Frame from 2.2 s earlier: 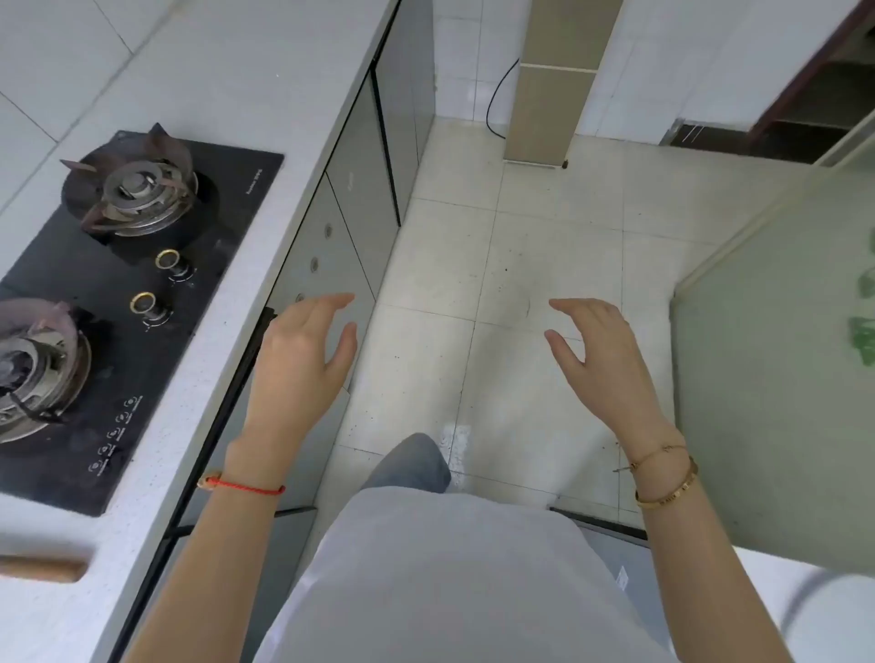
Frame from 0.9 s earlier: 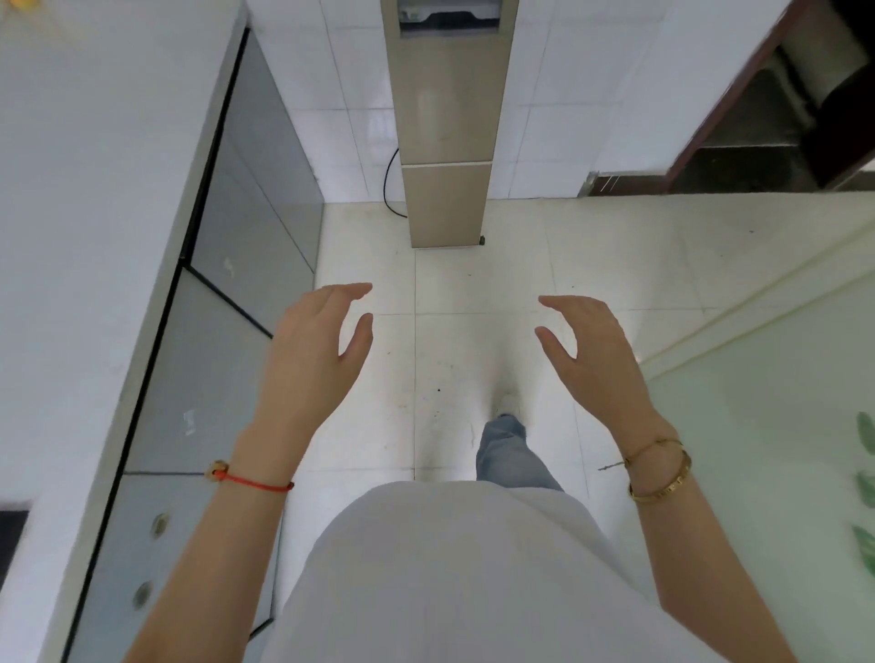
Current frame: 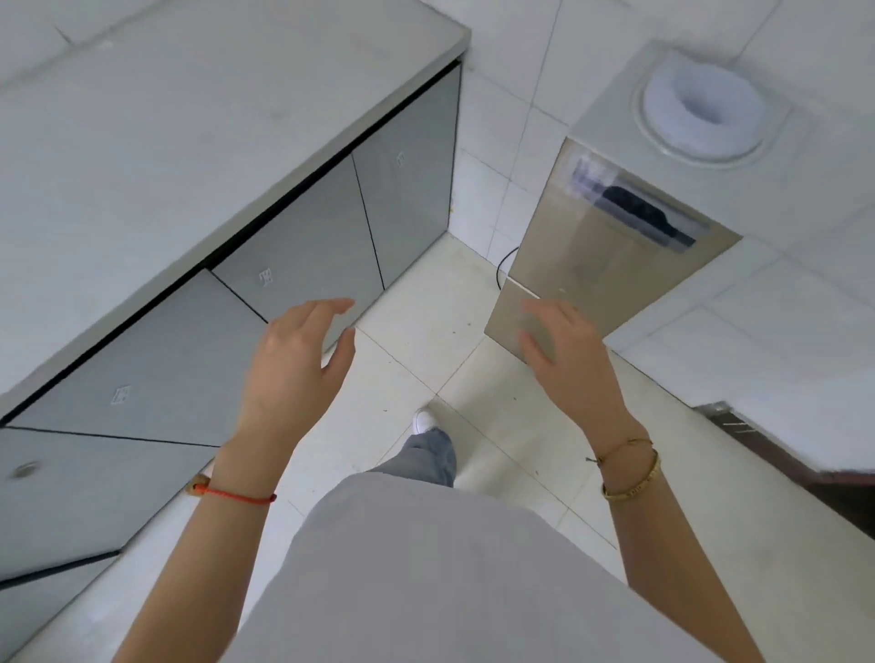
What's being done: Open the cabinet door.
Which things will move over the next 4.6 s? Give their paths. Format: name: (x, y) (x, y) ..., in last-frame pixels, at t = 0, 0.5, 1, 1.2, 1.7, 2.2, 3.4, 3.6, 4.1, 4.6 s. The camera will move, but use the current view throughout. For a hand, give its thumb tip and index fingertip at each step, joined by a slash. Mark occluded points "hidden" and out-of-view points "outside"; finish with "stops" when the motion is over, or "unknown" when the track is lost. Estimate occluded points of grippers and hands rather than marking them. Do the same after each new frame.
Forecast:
gray cabinet door with black trim: (161, 372) (161, 372) (161, 372) (161, 372) (161, 372) (161, 372) (207, 353) (207, 353) (220, 362) (247, 375)
left hand: (344, 333)/(348, 310) (300, 233)/(292, 215) (281, 199)/(262, 188) (273, 207)/(253, 198) (187, 258)/(170, 253) (161, 272)/(142, 272) (188, 284)/(178, 276) (181, 280)/(178, 276) (199, 300)/(193, 295) (234, 328)/(197, 330)
right hand: (523, 333)/(524, 308) (446, 193)/(439, 175) (383, 112)/(364, 99) (359, 118)/(338, 107) (269, 153)/(249, 145) (240, 178)/(222, 171) (260, 290)/(242, 276) (257, 288)/(240, 272) (256, 306)/(236, 289) (272, 339)/(250, 324)

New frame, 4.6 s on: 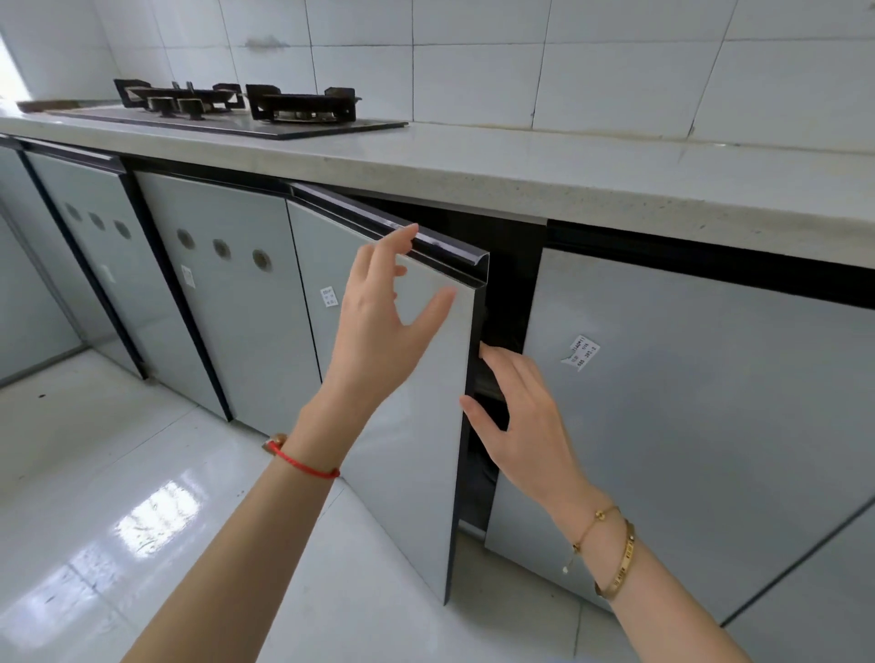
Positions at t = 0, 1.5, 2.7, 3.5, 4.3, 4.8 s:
gray cabinet door with black trim: (390, 396) (249, 391) (269, 417) stops
gray cabinet door with black trim: (684, 431) (684, 431) (684, 431) (688, 476) (779, 582) outside
left hand: (449, 286)/(419, 232) outside (460, 344)/(451, 301) (536, 353)/(530, 319) outside/(702, 654) outside
right hand: (464, 394)/(477, 346) (21, 473)/outside (520, 318)/(535, 264) (562, 324)/(586, 256) outside unknown

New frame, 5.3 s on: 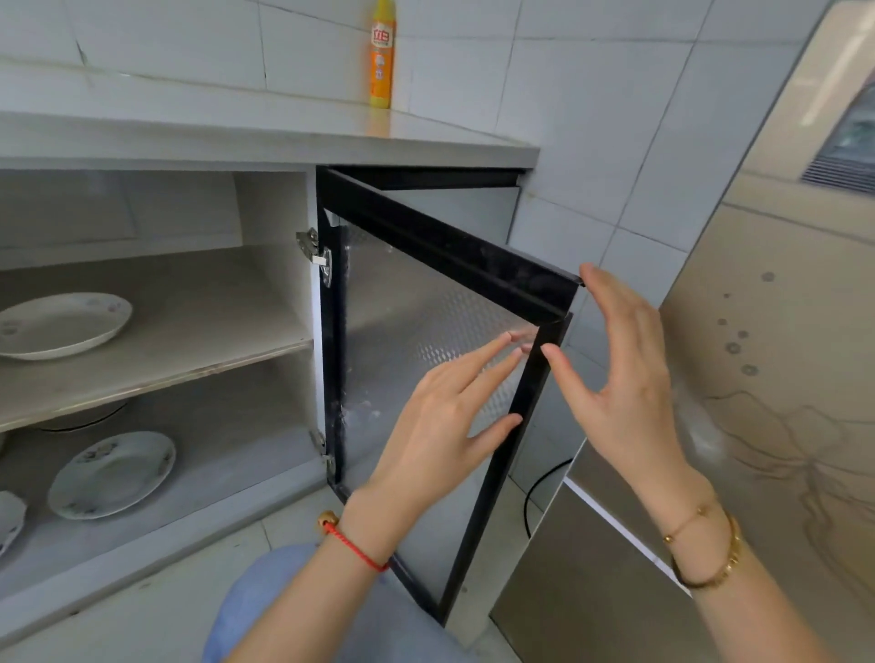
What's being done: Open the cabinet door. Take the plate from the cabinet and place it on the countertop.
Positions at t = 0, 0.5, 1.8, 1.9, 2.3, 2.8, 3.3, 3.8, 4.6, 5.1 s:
gray cabinet door with black trim: (431, 369) (427, 363) (387, 385) stops
small white plate with pink flowers: (57, 324) (57, 324) (57, 324) (57, 324) (66, 324) (57, 330) outside outside outside outside
left hand: (518, 416)/(518, 346) (465, 412)/(467, 346) outside outside outside outside outside unknown
right hand: (551, 339)/(591, 270) (517, 345)/(542, 272) (122, 308)/(131, 292) (119, 304)/(127, 291) (119, 297)/(133, 298) (118, 310)/(130, 320) (66, 340)/(82, 346) outside outside outside

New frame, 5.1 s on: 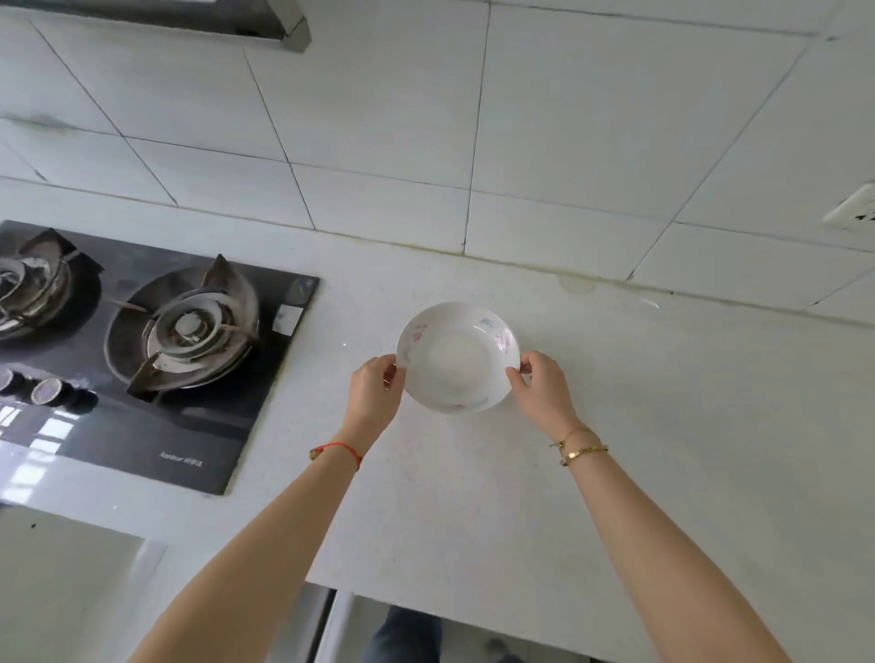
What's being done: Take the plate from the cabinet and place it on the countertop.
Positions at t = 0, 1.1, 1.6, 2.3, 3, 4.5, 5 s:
small white plate with pink flowers: (458, 358) (446, 297) stops
left hand: (398, 369)/(401, 379) (394, 305)/(394, 297) (369, 364)/(373, 342) outside outside (363, 539)/(359, 521) (374, 477)/(365, 471)
right hand: (511, 371)/(517, 378) (488, 309)/(497, 312) (518, 384)/(526, 359) outside outside (447, 531)/(454, 513) (439, 470)/(447, 464)

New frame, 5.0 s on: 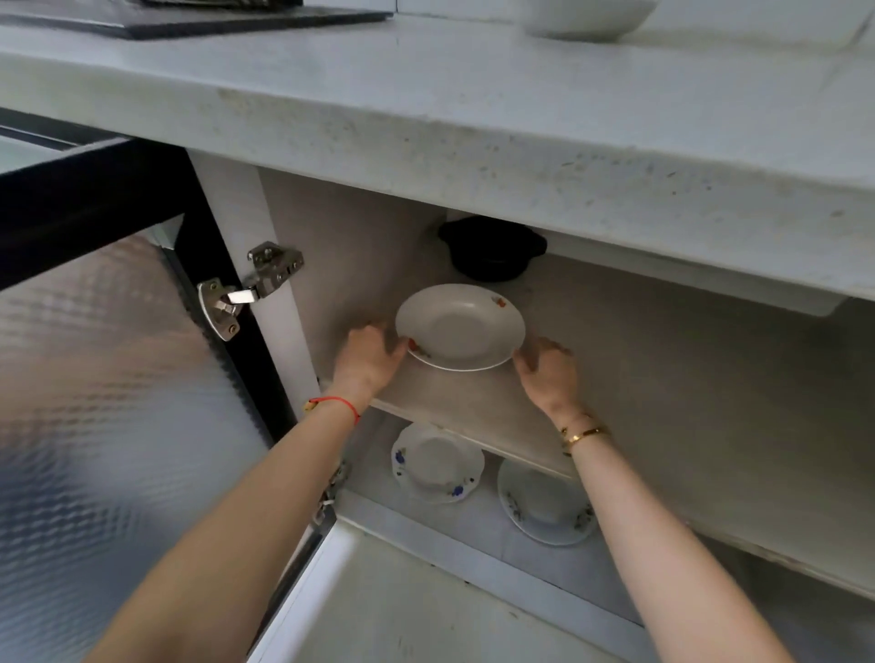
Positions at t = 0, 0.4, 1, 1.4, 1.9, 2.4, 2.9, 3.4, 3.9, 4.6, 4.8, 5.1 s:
white plate with orange flowers: (459, 327) (459, 326) (457, 377) (404, 456) hidden hidden outside outside outside (791, 30) stops
left hand: (406, 337)/(391, 339) (413, 340)/(405, 339) (393, 397)/(396, 383) (291, 528)/(304, 475) unknown
right hand: (516, 350)/(527, 357) (511, 351)/(514, 355) (524, 408)/(518, 395) (537, 530)/(532, 491) unknown

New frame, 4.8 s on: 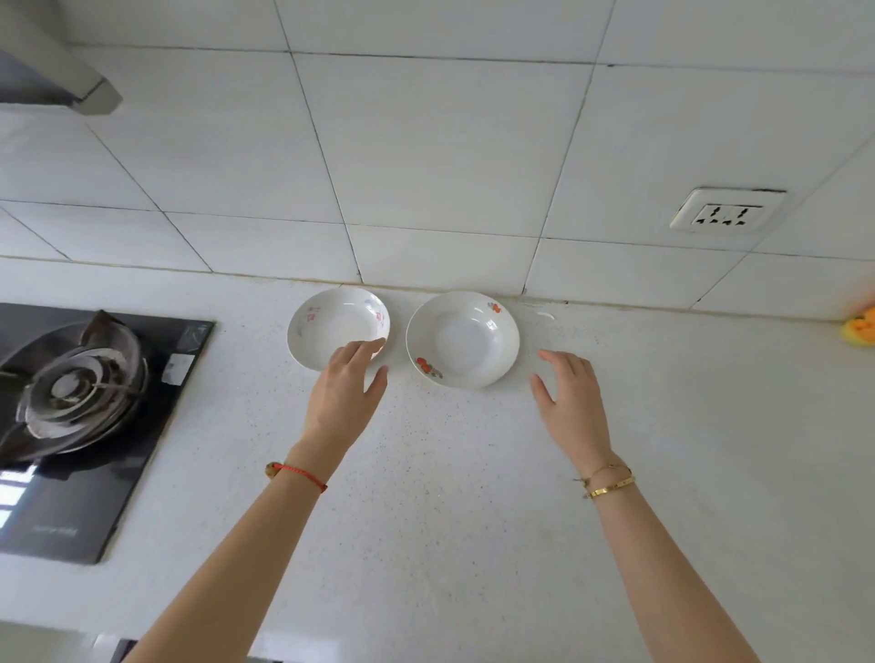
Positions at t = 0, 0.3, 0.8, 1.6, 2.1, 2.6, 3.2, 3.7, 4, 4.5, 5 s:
left hand: (380, 370)/(379, 344) (356, 467)/(357, 434) outside outside outside outside outside (387, 586)/(383, 572) (396, 546)/(391, 537) (400, 531)/(398, 529) (402, 551)/(398, 550)
right hand: (536, 376)/(543, 354) (548, 455)/(552, 424) outside outside outside outside outside (457, 584)/(462, 571) (454, 545)/(461, 539) (450, 528)/(456, 521) (450, 551)/(453, 544)

